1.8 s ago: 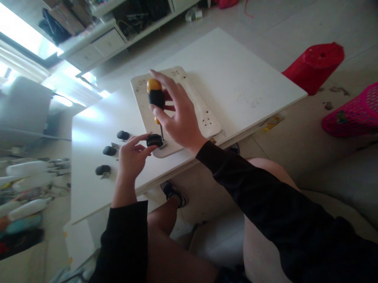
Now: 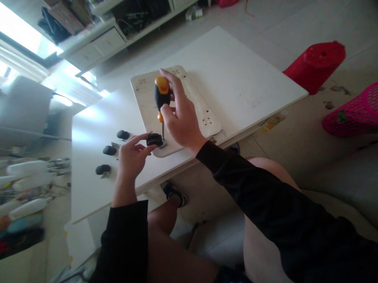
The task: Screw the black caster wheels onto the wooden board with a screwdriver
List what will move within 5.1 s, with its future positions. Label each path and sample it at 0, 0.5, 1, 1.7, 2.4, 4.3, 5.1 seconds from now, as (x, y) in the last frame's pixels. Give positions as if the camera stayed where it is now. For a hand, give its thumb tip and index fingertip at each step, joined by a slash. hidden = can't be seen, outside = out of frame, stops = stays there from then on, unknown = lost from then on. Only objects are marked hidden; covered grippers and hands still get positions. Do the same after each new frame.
yellow and black screwdriver: (162, 100) (161, 99) (163, 97) (163, 98) (164, 96) (108, 92) (83, 119)
black caster wheel: (155, 140) (155, 140) (155, 140) (155, 140) (154, 140) (123, 142) (123, 142)
right hand: (167, 102)/(158, 71) (165, 102)/(157, 71) (169, 100)/(159, 68) (168, 102)/(159, 70) (169, 101)/(162, 67) (168, 100)/(176, 67) (164, 103)/(179, 79)

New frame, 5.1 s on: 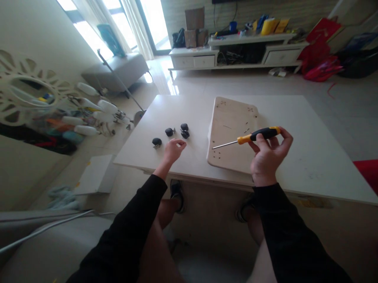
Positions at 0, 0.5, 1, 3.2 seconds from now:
yellow and black screwdriver: (253, 137) (315, 142) (328, 177) (300, 176)
left hand: (186, 145)/(186, 145) (156, 137)/(155, 133) (146, 226)/(149, 208) (168, 209)/(165, 196)
right hand: (257, 137)/(278, 129) (314, 142)/(342, 146) (326, 161)/(325, 162) outside

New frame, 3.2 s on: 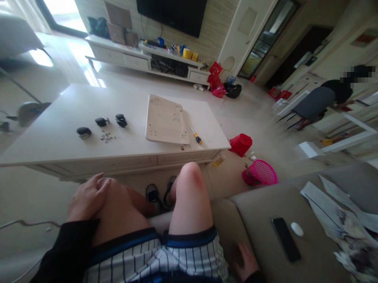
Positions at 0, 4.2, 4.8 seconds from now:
left hand: (109, 178)/(104, 175) (137, 175)/(135, 165) unknown

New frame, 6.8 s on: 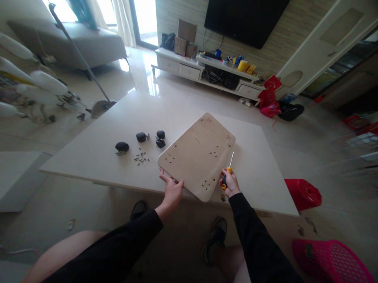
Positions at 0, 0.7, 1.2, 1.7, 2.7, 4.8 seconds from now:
yellow and black screwdriver: (227, 174) (227, 175) (228, 176) (237, 178) (228, 184) (212, 189)
wooden board with holes: (198, 156) (198, 156) (199, 155) (206, 155) (210, 155) (216, 153)
left hand: (185, 179)/(163, 168) (188, 178)/(163, 169) (191, 179)/(165, 167) (199, 180)/(175, 169) (188, 176)/(171, 161) (163, 152)/(162, 143)
right hand: (222, 168)/(224, 170) (220, 173)/(222, 174) (222, 174)/(223, 173) (231, 172)/(230, 173) (222, 177)/(223, 179) (205, 185)/(205, 186)

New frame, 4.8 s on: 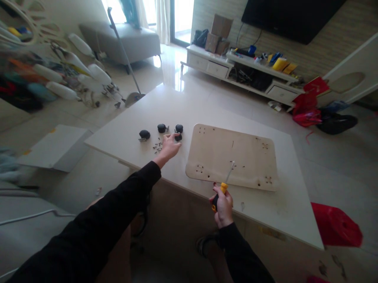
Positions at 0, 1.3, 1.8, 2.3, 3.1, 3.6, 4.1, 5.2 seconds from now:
yellow and black screwdriver: (221, 191) (227, 182) (226, 181) (222, 178) (238, 173) (271, 170) (269, 172) (260, 169)
black caster wheel: (178, 138) (178, 136) (178, 136) (177, 137) (175, 137) (178, 135) (201, 147) (201, 149)
left hand: (179, 145)/(179, 136) (183, 151)/(183, 141) (181, 151)/(182, 139) (177, 150)/(177, 141) (179, 146)/(180, 140) (182, 140)/(181, 136) (199, 151)/(198, 149) (200, 153)/(201, 152)
right hand: (214, 185)/(214, 186) (220, 178)/(222, 181) (219, 177)/(221, 180) (215, 175)/(217, 177) (232, 174)/(233, 169) (268, 170)/(281, 172) (262, 169)/(277, 167) (253, 167)/(270, 166)

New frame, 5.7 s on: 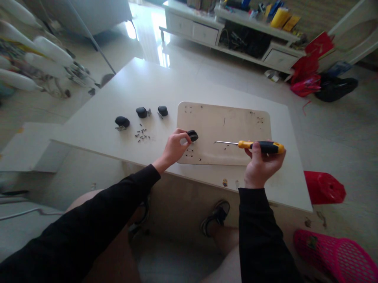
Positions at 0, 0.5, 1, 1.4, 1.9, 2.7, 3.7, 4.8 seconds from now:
yellow and black screwdriver: (255, 146) (253, 146) (243, 146) (243, 146) (243, 146) (244, 146) (244, 148) (246, 152)
left hand: (189, 142)/(190, 143) (190, 147)/(190, 137) (202, 146)/(200, 145) (200, 144)/(200, 144) (201, 144)/(200, 143) (197, 143)/(198, 144) (200, 147)/(201, 148) (190, 148)/(192, 134)
right hand: (254, 142)/(268, 145) (256, 142)/(270, 145) (253, 142)/(258, 143) (254, 141)/(258, 144) (252, 141)/(257, 144) (255, 141)/(259, 145) (258, 140)/(258, 146) (266, 146)/(266, 152)

